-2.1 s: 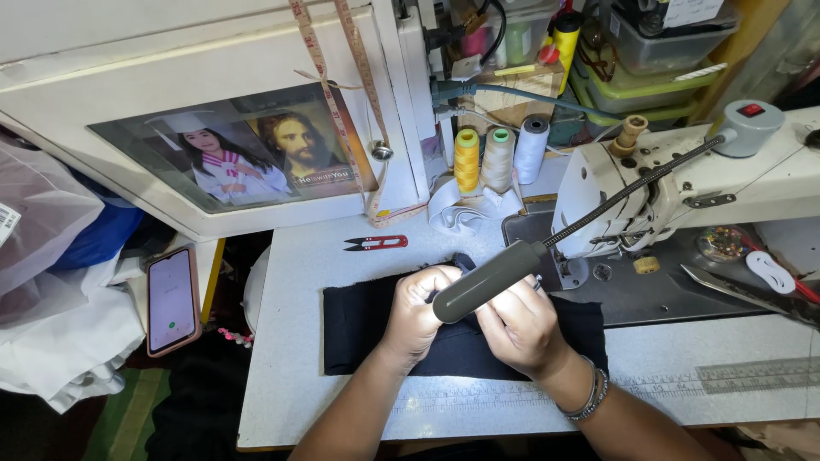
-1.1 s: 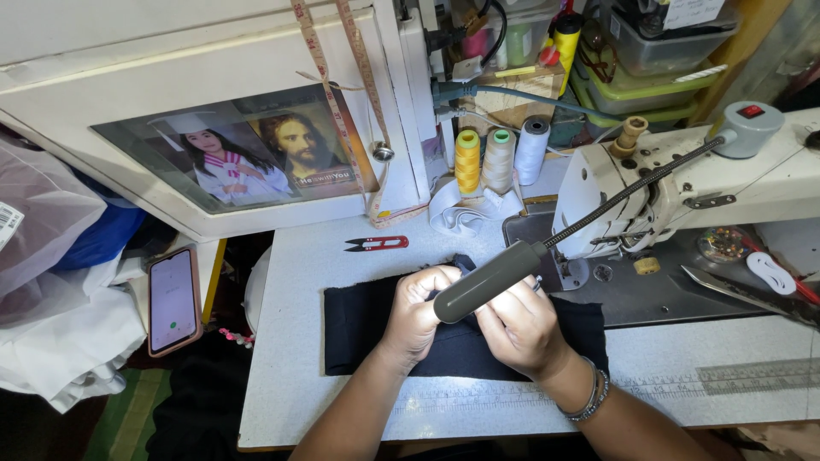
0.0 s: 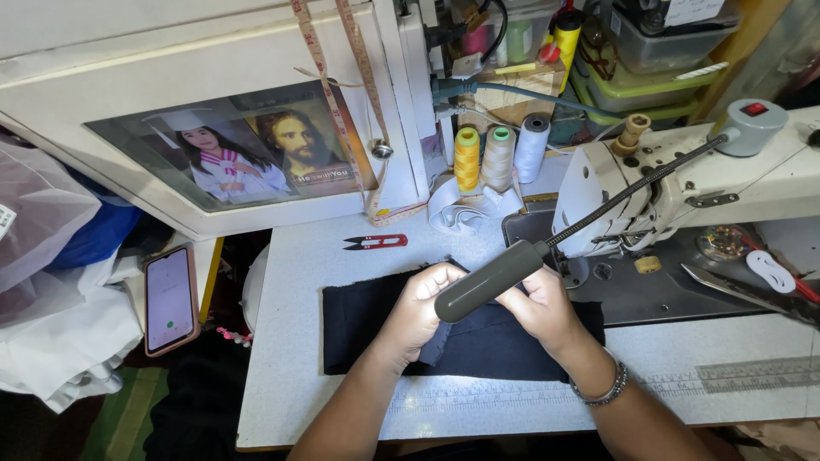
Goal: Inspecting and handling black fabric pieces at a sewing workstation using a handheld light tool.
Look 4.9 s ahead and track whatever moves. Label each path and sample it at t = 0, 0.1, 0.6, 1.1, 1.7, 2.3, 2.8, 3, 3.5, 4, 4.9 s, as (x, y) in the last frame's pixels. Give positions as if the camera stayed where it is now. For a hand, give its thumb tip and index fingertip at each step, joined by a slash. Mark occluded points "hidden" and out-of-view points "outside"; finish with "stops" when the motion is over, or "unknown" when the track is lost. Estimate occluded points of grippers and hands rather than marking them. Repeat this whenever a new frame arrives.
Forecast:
left hand: (471, 287)/(473, 288) (470, 291)/(472, 292) (473, 297)/(463, 292) (471, 310)/(472, 290) (472, 294)/(473, 266) (462, 292)/(462, 257) (464, 290)/(463, 261) (465, 293)/(463, 261) (463, 300)/(464, 266) stops
right hand: (484, 282)/(480, 277) (483, 281)/(480, 277) (489, 283)/(484, 280) (491, 284)/(488, 279) (502, 278)/(508, 292) (480, 303)/(469, 280) (485, 283)/(470, 275) stops

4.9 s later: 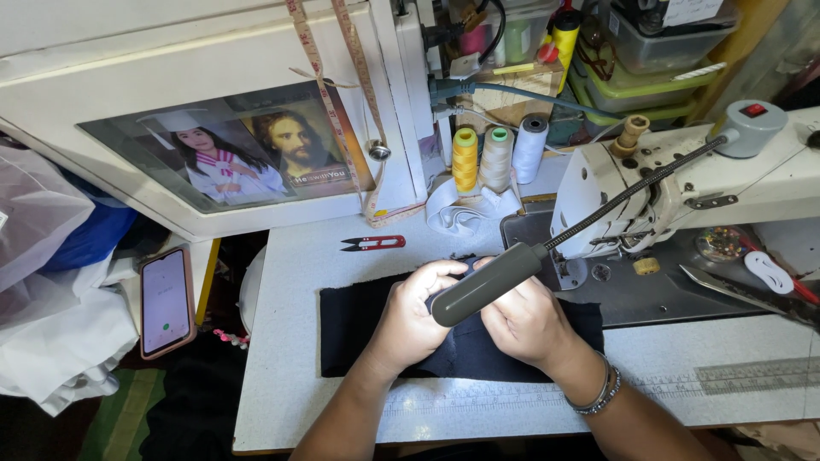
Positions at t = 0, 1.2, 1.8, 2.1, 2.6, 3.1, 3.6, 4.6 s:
left hand: (461, 306)/(468, 268) (460, 298)/(462, 272) (468, 296)/(472, 288) (470, 294)/(473, 287) (471, 293)/(477, 289) (469, 294)/(475, 290) (470, 293)/(477, 293) (474, 296)/(462, 306)

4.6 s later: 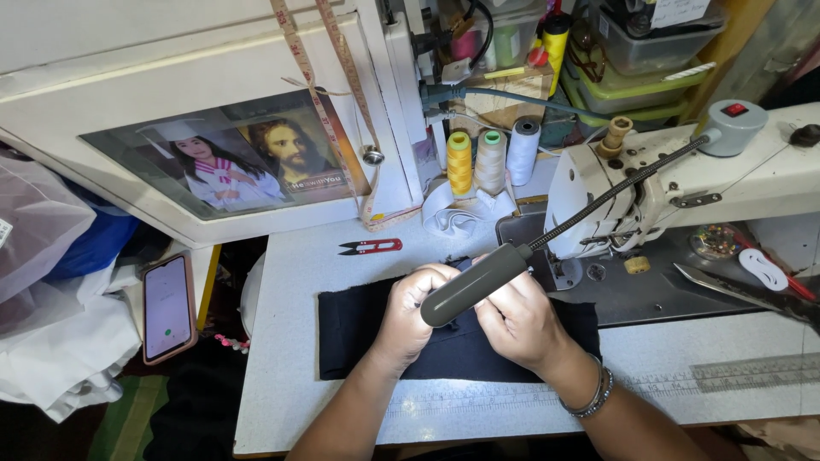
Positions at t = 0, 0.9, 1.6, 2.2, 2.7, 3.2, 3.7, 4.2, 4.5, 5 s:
black fabric panel: (452, 329) (453, 329) (453, 329) (453, 329) (452, 330) (451, 330) (455, 329) (462, 322) (460, 322) (473, 302)
left hand: (466, 298)/(454, 308) (465, 298)/(452, 314) (465, 300)/(455, 313) (464, 299)/(456, 312) (464, 300)/(455, 313) (465, 299)/(454, 311) (460, 300)/(451, 313) (417, 287)/(419, 289) (409, 263)/(414, 260) (432, 266)/(441, 269)
right hand: (476, 286)/(460, 286) (477, 286)/(460, 287) (476, 286)/(465, 295) (475, 288)/(468, 297) (473, 288)/(470, 299) (471, 288)/(460, 291) (485, 287)/(475, 265) (502, 264)/(491, 255) (476, 285)/(472, 274) (685, 294)/(675, 280)

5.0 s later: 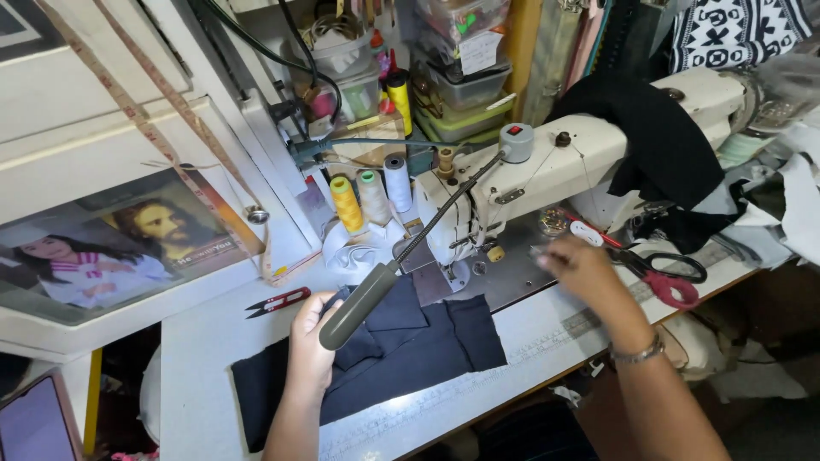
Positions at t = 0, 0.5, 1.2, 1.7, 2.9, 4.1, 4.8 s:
black fabric panel: (384, 323) (378, 338) (378, 339) (371, 349) (233, 386) (339, 381) (329, 411)
small black fabric piece: (474, 333) (474, 333) (474, 333) (471, 377) (465, 373) (486, 378) (474, 372)
left hand: (340, 301)/(348, 302) (339, 303)/(342, 296) (336, 304)/(342, 300) (303, 303)/(313, 303) (151, 424)/(153, 424) (329, 375)/(329, 349) (420, 352)/(409, 352)
right hand: (544, 267)/(536, 258) (570, 230)/(567, 214) (419, 364)/(409, 327) (460, 367)/(471, 370) (472, 360)/(462, 366) (490, 363)/(490, 364) (482, 369)/(471, 358)

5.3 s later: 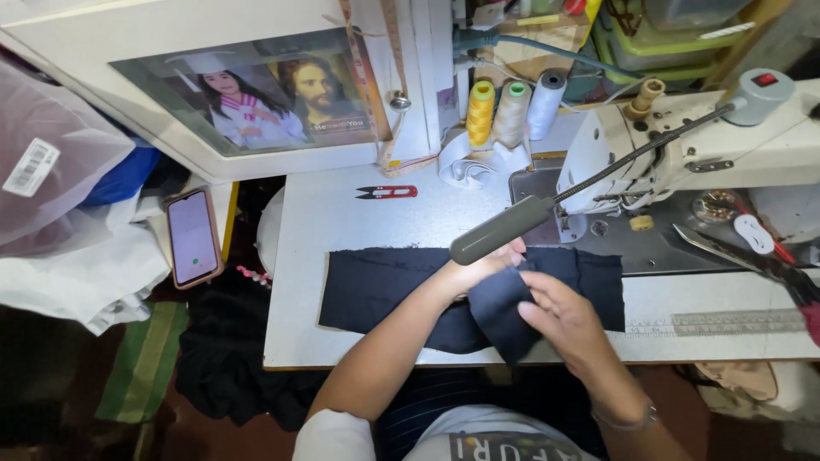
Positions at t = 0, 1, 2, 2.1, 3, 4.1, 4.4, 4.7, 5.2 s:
black fabric panel: (410, 292) (453, 310) (417, 319) (447, 309) (377, 251) (372, 255) stops
long black fabric strip: (455, 320) (494, 310) (457, 343) (492, 330) (441, 275) (448, 312) (445, 309) (452, 297) (461, 289)
small black fabric piece: (505, 314) (518, 291) hidden hidden hidden hidden hidden hidden hidden
left hand: (524, 258)/(523, 246) (516, 277)/(507, 269) (465, 306)/(452, 288) (503, 286)/(491, 269) (475, 226)/(470, 221) (466, 210)/(464, 205) (470, 217)/(469, 205) (473, 219)/(483, 199) (472, 219)/(475, 207)
right hand: (517, 305)/(515, 273) (529, 292)/(530, 285) (510, 282)/(507, 267) (522, 267)/(520, 248) (503, 262)/(505, 247) (508, 258)/(513, 258) (513, 260)/(520, 260) (514, 261)/(521, 260) (517, 260)/(526, 255)

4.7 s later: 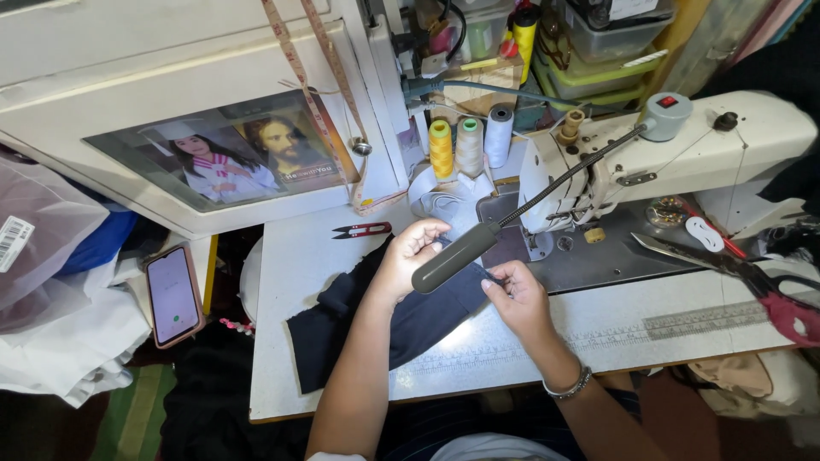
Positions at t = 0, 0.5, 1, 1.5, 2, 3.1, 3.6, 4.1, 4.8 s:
black fabric panel: (348, 289) (349, 289) (349, 289) (399, 255) stops
long black fabric strip: (405, 315) (404, 317) (405, 318) (424, 321) (444, 313) (440, 304) stops
left hand: (442, 245)/(449, 224) (442, 244)/(443, 233) (439, 242)/(440, 235) (498, 256)/(496, 238) (517, 263)/(516, 239) (509, 247)/(507, 241) (504, 250)/(505, 246) (504, 251)/(504, 243) (495, 235)/(491, 220)
right hand: (486, 280)/(493, 279) (488, 279)/(496, 273) (490, 278)/(497, 275) (529, 306)/(519, 295) (544, 314)/(541, 305) (516, 261)/(517, 254) (519, 258)/(517, 256) (519, 258)/(519, 258) (540, 278)/(529, 264)

